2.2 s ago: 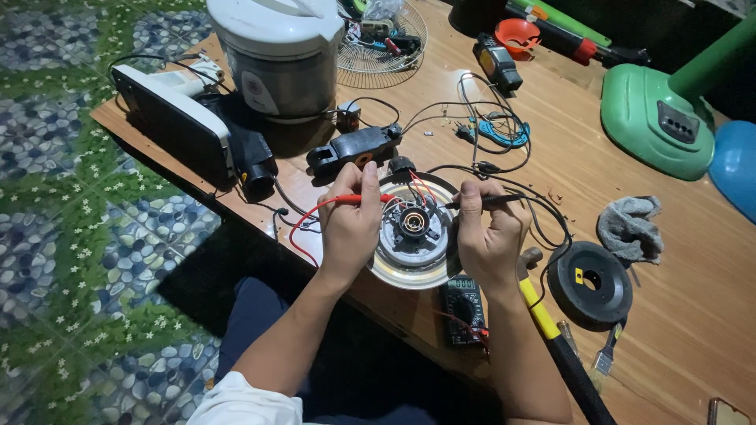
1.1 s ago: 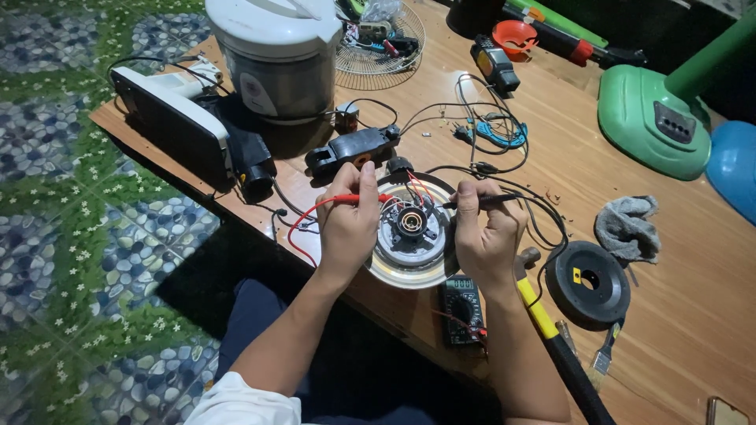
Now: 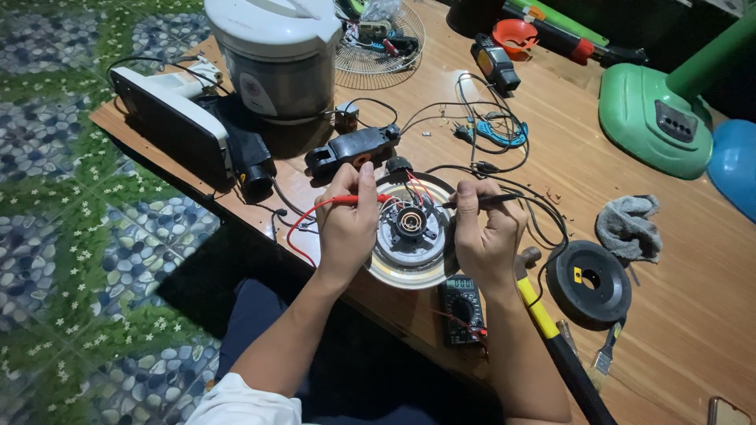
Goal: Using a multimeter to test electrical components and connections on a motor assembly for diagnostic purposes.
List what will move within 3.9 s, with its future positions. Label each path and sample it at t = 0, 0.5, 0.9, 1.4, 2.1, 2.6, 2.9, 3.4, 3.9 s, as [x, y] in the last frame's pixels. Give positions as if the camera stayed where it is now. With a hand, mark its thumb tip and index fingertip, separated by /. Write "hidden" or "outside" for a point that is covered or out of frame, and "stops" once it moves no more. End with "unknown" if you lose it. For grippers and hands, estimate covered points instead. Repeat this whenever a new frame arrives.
right hand: [466, 182]/[450, 201] [467, 181]/[450, 200] [469, 180]/[451, 199] [463, 180]/[450, 196] [447, 182]/[439, 193] [445, 184]/[439, 194] [448, 183]/[440, 192] stops

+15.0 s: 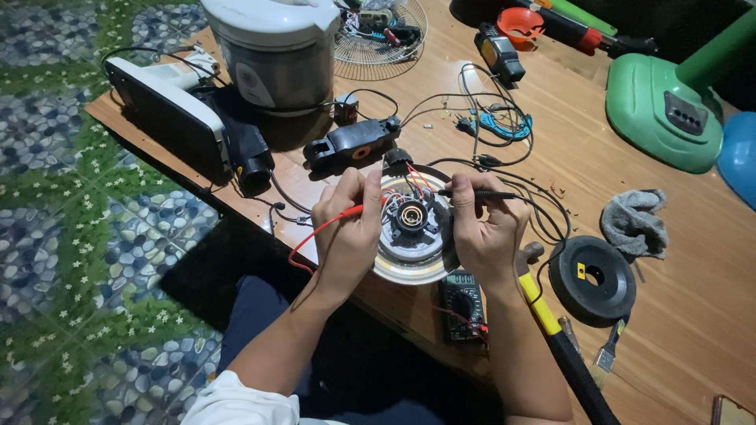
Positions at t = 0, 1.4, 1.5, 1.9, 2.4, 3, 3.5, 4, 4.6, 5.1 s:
red multimeter probe: [361, 209] [352, 207] [349, 210] [348, 218] [370, 229] [370, 226] [366, 225] [363, 223] [352, 212] [354, 208]
left hand: [379, 171]/[377, 203] [375, 173]/[373, 205] [367, 173]/[365, 205] [367, 181]/[368, 214] [394, 194]/[393, 227] [391, 192]/[394, 216] [386, 192]/[389, 218] [383, 189]/[386, 215] [371, 177]/[370, 204] [373, 173]/[376, 198]
right hand: [462, 174]/[444, 188] [470, 175]/[452, 194] [473, 177]/[453, 195] [469, 190]/[451, 208] [459, 196]/[443, 214] [458, 193]/[441, 211] [458, 195]/[441, 211] [473, 186]/[451, 201] [472, 172]/[455, 188] [471, 170]/[453, 195]

